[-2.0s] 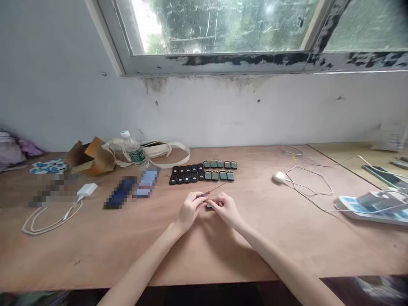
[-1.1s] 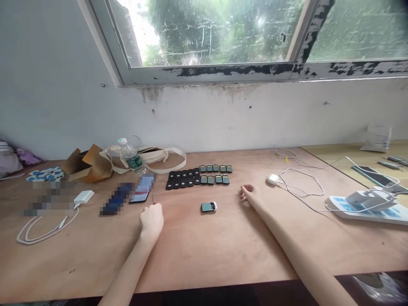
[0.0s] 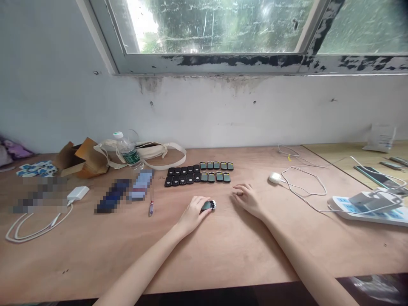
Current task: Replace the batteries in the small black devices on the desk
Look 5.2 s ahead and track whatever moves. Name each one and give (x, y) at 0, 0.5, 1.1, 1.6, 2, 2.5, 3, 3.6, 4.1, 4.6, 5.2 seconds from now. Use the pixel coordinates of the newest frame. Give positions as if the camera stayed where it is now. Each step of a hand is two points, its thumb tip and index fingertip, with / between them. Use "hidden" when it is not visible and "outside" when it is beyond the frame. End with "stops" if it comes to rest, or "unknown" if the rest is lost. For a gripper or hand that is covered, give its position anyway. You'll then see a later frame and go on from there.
small black and green device: (208, 206) (214, 207) (230, 189) (236, 177) stops
small black and green device: (227, 178) (227, 178) (227, 178) (227, 178) (228, 177) (212, 200) (210, 206) (211, 205) (207, 201) stops
small yellow battery: hidden hidden hidden hidden hidden hidden hidden hidden (223, 196) (239, 199) (241, 200)
left hand: (211, 209)/(213, 199) (210, 206)/(216, 202) (204, 202)/(209, 200) (204, 203)/(210, 201) (203, 204)/(210, 202) (204, 206)/(207, 196) (210, 210)/(211, 208) (211, 208)/(212, 210) (207, 204)/(206, 205) stops
right hand: (235, 194)/(233, 189) (215, 218)/(213, 200) (227, 194)/(232, 176) (233, 182)/(234, 167) (229, 183)/(225, 172) (209, 202)/(211, 193) (218, 200)/(215, 204) (219, 198)/(218, 203) (224, 193)/(224, 194) (242, 194)/(241, 194) (248, 190)/(240, 188)

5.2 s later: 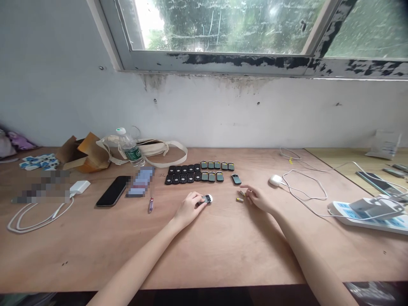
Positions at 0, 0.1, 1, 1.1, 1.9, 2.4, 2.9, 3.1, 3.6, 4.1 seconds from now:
small black and green device: (207, 200) (206, 200) (206, 200) (206, 200) (205, 200) (209, 204) (229, 178) (229, 179) (228, 178) hidden
left hand: (206, 202)/(206, 204) (206, 203)/(206, 204) (206, 203)/(206, 204) (206, 203)/(206, 204) (207, 204)/(206, 199) (204, 200)/(205, 191) stops
right hand: (248, 191)/(240, 189) (250, 193)/(239, 191) (240, 194)/(240, 193) (238, 200)/(239, 199) (238, 194)/(238, 188) (207, 219)/(207, 195) (228, 184)/(229, 170) (229, 183)/(229, 170) (230, 183)/(226, 173) (224, 181)/(222, 171)

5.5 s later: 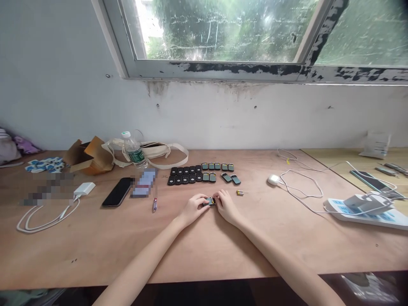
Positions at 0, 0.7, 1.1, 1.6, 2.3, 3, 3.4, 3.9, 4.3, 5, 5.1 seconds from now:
small black and green device: (209, 201) (210, 202) (207, 198) (208, 198) (214, 196) (220, 177) stops
small black and green device: (213, 178) (213, 178) (213, 178) (213, 178) (213, 178) (213, 178) (213, 178) (212, 176) (206, 194) (208, 199) (208, 200)
small yellow battery: hidden hidden (228, 198) (239, 196) stops
left hand: (209, 206)/(210, 205) (210, 206)/(211, 208) (207, 202)/(206, 203) (206, 202)/(206, 203) (201, 193)/(206, 195) (189, 186)/(197, 190) (190, 187)/(197, 190) (190, 187)/(197, 190) (195, 191)/(199, 190) (206, 202)/(208, 204) (207, 202)/(208, 204)
right hand: (217, 197)/(214, 201) (215, 200)/(217, 201) (228, 197)/(230, 198) (240, 195)/(242, 197) (215, 202)/(213, 188) (222, 181)/(220, 172) (221, 182)/(221, 173) (214, 181)/(213, 171) (203, 198)/(208, 191) (214, 192)/(214, 198) (215, 192)/(214, 198)

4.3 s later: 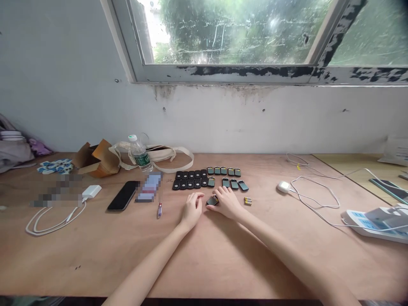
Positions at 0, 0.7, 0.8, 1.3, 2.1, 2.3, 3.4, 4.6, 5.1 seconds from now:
small black and green device: (212, 201) (214, 207) (214, 208) (212, 204) (212, 203) (212, 205) (217, 182) stops
small black and green device: (211, 182) (211, 182) (211, 182) (211, 182) (211, 182) (211, 182) (211, 182) (214, 208) (215, 207)
small yellow battery: hidden hidden hidden (226, 206) (247, 206) (248, 206) hidden (247, 206) (247, 206)
left hand: (201, 197)/(205, 196) (213, 210)/(214, 212) (213, 210)/(214, 212) (210, 207)/(210, 210) (210, 208)/(211, 209) (212, 210)/(213, 207) (204, 202)/(209, 201) (214, 212)/(216, 210) (215, 212)/(215, 213)
right hand: (209, 204)/(214, 197) (221, 199)/(220, 205) (221, 199)/(221, 205) (228, 207)/(227, 207) (250, 205)/(249, 207) (248, 206)/(246, 206) (213, 188)/(216, 177) (224, 203)/(220, 205) (223, 202)/(220, 206)

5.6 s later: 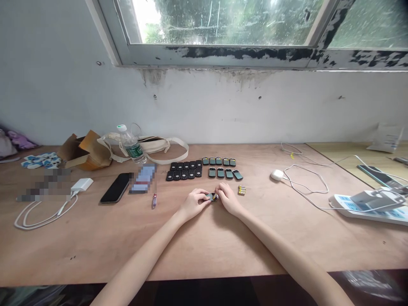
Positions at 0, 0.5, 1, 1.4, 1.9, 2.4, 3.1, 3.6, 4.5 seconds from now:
small black and green device: (212, 196) (210, 195) (209, 194) (209, 194) (213, 200) (208, 172) stops
small black and green device: (233, 162) (233, 162) (233, 162) (233, 162) (233, 162) (233, 162) (232, 161) (230, 162) (213, 199)
small yellow battery: hidden (218, 192) (241, 195) stops
left hand: (210, 200)/(211, 202) (208, 199)/(209, 200) (207, 198)/(207, 199) (207, 199)/(207, 198) (208, 200)/(212, 197) (201, 190)/(204, 187) (201, 192)/(204, 189) (198, 192)/(203, 189) (210, 204)/(213, 202)
right hand: (219, 190)/(218, 196) (220, 194)/(217, 193) (244, 198)/(240, 199) (244, 196)/(241, 197) (216, 217)/(216, 195) (207, 176)/(209, 164) (226, 162)/(231, 154) (227, 165)/(233, 156) (220, 192)/(217, 195)

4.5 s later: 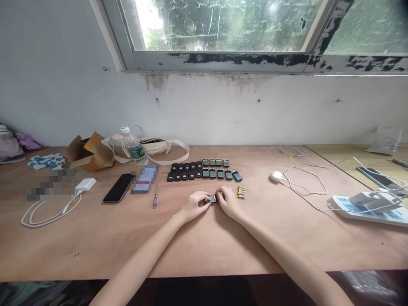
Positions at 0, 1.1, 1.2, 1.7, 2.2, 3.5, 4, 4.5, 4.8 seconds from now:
small black and green device: (212, 199) (211, 197) (212, 197) (211, 197) (213, 202) (229, 159) (233, 164) stops
small black and green device: (226, 163) (226, 163) (226, 163) (226, 163) (226, 163) (226, 163) (211, 200) (210, 203) (211, 203)
small yellow battery: hidden (224, 205) (230, 204) (240, 199) stops
left hand: (210, 204)/(213, 202) (209, 202)/(209, 203) (209, 202)/(209, 203) (208, 201)/(208, 203) (206, 195)/(211, 190) (201, 194)/(206, 189) (205, 195)/(209, 195) (212, 205)/(211, 204) (212, 206)/(210, 207)
right hand: (219, 192)/(216, 196) (227, 204)/(226, 206) (234, 204)/(232, 206) (244, 198)/(242, 199) (211, 212)/(211, 197) (222, 164)/(224, 154) (210, 202)/(211, 196) (219, 198)/(215, 200) (220, 196)/(217, 201)

